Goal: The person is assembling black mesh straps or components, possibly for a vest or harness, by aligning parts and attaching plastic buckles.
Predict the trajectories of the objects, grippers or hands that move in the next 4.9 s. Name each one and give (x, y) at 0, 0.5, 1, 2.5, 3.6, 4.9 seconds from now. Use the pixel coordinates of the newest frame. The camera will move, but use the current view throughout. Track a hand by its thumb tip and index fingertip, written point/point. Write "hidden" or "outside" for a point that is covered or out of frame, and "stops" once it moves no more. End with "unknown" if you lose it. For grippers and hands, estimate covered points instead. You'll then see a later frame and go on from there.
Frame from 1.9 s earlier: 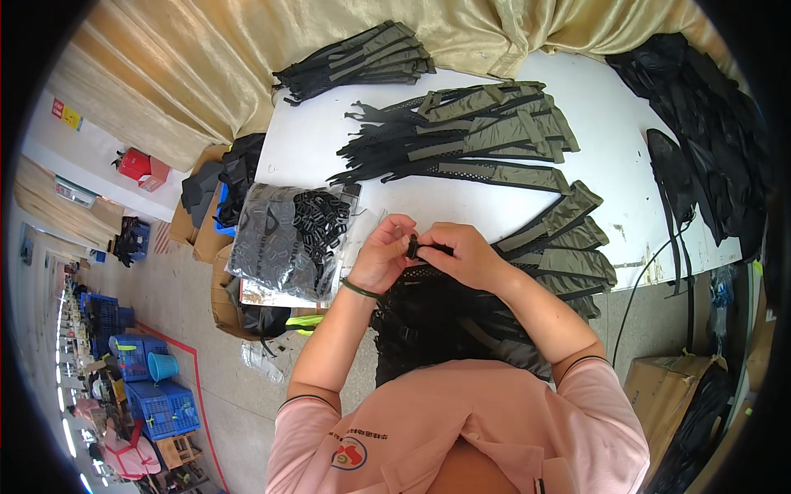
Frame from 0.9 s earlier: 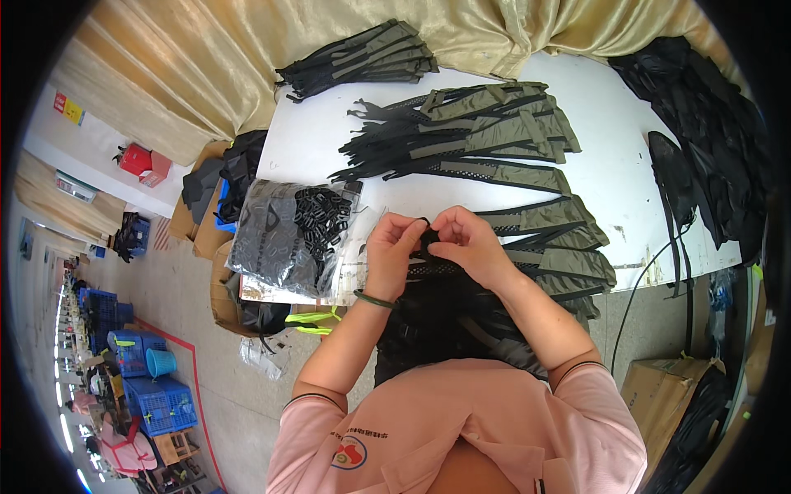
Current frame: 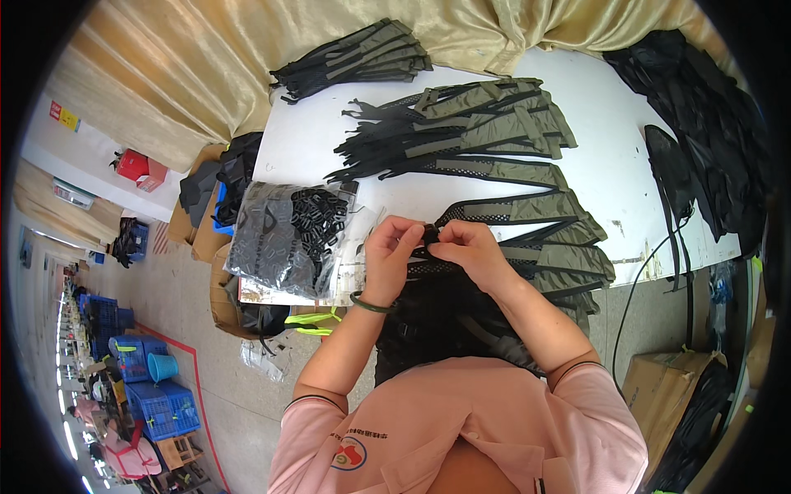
olive and black mesh strap: (509, 211) (510, 215) (529, 219) (507, 249) hidden hidden
olive and black mesh strap: (482, 168) (482, 168) (482, 168) (474, 188) (472, 251) (488, 252)
black plastic buckle: (430, 235) (430, 244) (448, 247) hidden hidden hidden
left hand: (418, 230)/(418, 227) (439, 259)/(430, 235) (445, 271)/(442, 254) (454, 257)/(445, 236) (379, 231)/(377, 226) (346, 229)/(338, 222)
right hand: (435, 251)/(445, 254) (437, 240)/(442, 244) (450, 225)/(446, 230) (495, 190)/(487, 187) (457, 158)/(458, 120) (389, 258)/(385, 255)

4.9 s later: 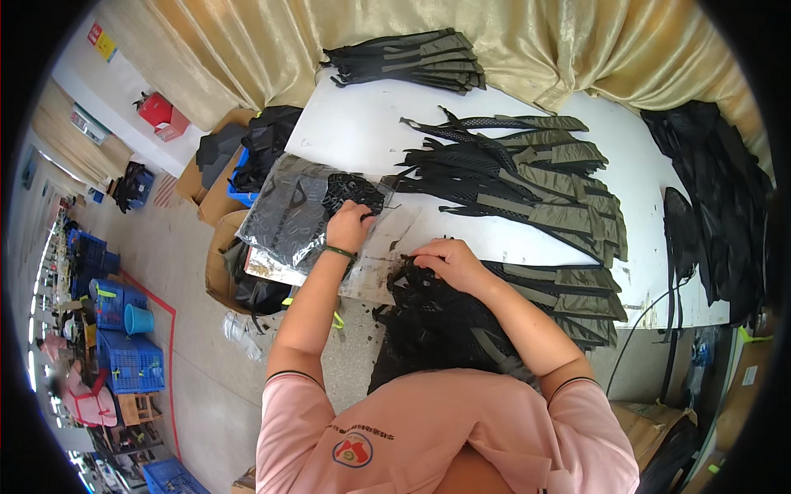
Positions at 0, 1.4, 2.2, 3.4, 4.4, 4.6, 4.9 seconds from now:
olive and black mesh strap: (519, 273) (542, 273) (542, 273) (547, 274) (523, 271) hidden hidden
olive and black mesh strap: (517, 212) (517, 212) (517, 212) (517, 212) (520, 226) (516, 244) (519, 273)
black plastic buckle: (363, 212) (440, 248) (452, 261) (461, 265) hidden hidden hidden
left hand: (376, 222)/(369, 213) (428, 256)/(433, 247) (446, 258)/(446, 253) (461, 287)/(460, 270) (452, 242)/(463, 241) (441, 220)/(457, 218) (435, 249)/(432, 246)
right hand: (422, 260)/(418, 256) (451, 255)/(447, 251) (457, 275)/(465, 261) (474, 268)/(478, 256) (506, 216)/(511, 210) (541, 242)/(546, 236) (543, 284)/(549, 271)

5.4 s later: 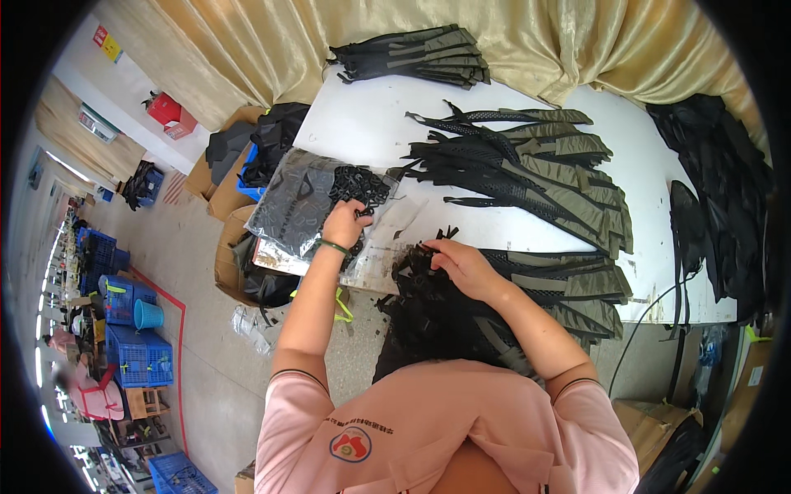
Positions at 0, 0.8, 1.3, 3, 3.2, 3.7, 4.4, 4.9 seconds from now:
olive and black mesh strap: (525, 263) (535, 263) (537, 262) (539, 260) (542, 260) (545, 257) (549, 255) (532, 254)
black plastic buckle: (361, 212) (426, 243) (440, 253) (449, 255) (451, 254) (463, 251) (477, 258) hidden
left hand: (371, 218)/(362, 210) (415, 233)/(426, 237) (430, 241)/(441, 246) (438, 246)/(447, 250) (448, 239)/(448, 249) (459, 241)/(453, 242) (470, 275)/(471, 259) (437, 264)/(425, 244)
right hand: (438, 261)/(428, 248) (450, 250)/(443, 247) (455, 260)/(451, 256) (460, 267)/(457, 262) (468, 256)/(465, 251) (466, 259)/(475, 247) (484, 251)/(480, 246) (532, 182)/(540, 168)

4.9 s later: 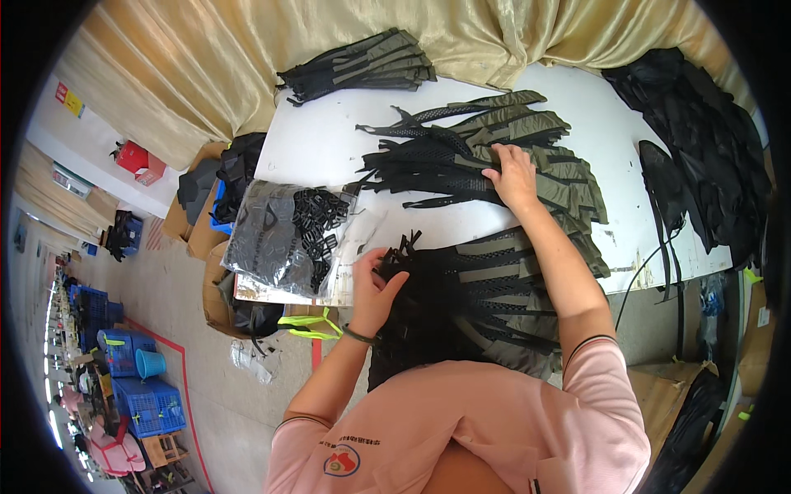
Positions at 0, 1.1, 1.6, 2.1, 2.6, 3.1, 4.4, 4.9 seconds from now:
olive and black mesh strap: (492, 156) (471, 284) (479, 284) (491, 280) (494, 274) (498, 261) (503, 258) (502, 252)
black plastic buckle: hidden hidden hidden hidden (320, 232) (383, 262) (409, 271) (418, 268)
left hand: (402, 273)/(387, 255) (376, 249)/(373, 248) (386, 277)/(383, 274) (343, 240)/(330, 241) (339, 247)/(326, 241) (381, 267)/(386, 253) (401, 263)/(400, 254) (411, 259)/(411, 262)
right hand: (489, 172)/(495, 156) (527, 296)/(525, 284) (399, 282)/(392, 272) (389, 286)/(383, 276) (398, 277)/(393, 273) (411, 262)/(406, 263) (422, 278)/(419, 272) (428, 278)/(424, 269)

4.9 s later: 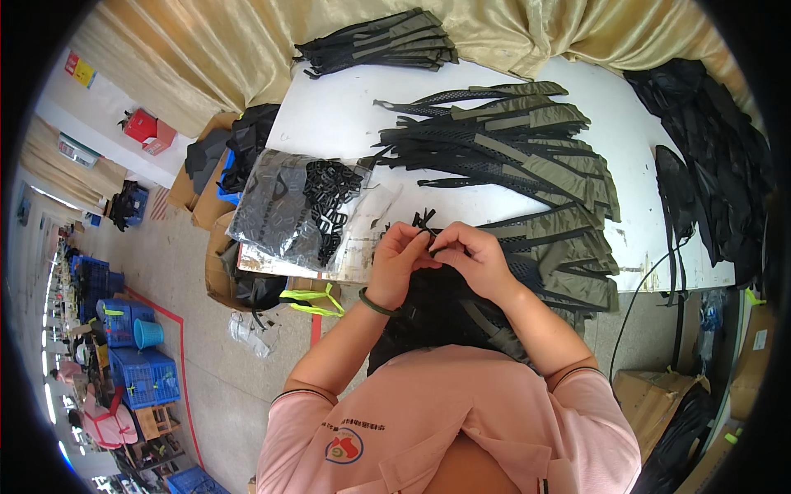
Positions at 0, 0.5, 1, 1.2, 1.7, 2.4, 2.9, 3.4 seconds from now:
olive and black mesh strap: (519, 236) (524, 235) (523, 233) (492, 236) (492, 236) hidden hidden hidden
olive and black mesh strap: (517, 158) (517, 158) (517, 158) (516, 159) (501, 174) (520, 253) (514, 249) (524, 245)
black plastic buckle: (431, 246) (446, 243) (451, 257) hidden hidden hidden hidden hidden
black plastic buckle: hidden hidden hidden hidden hidden hidden (340, 213) (380, 214)
left hand: (424, 236)/(424, 239) (442, 253)/(436, 243) (448, 271)/(447, 257) (424, 255)/(417, 240) (433, 182)/(455, 184) (403, 232)/(408, 226) (349, 224)/(336, 212) (367, 210)/(374, 213)
right hand: (441, 256)/(439, 247) (445, 255)/(456, 240) (449, 238)/(448, 242) (487, 177)/(495, 159) (524, 189)/(516, 173) (421, 244)/(412, 217) (409, 245)/(403, 236) (417, 231)/(412, 230)

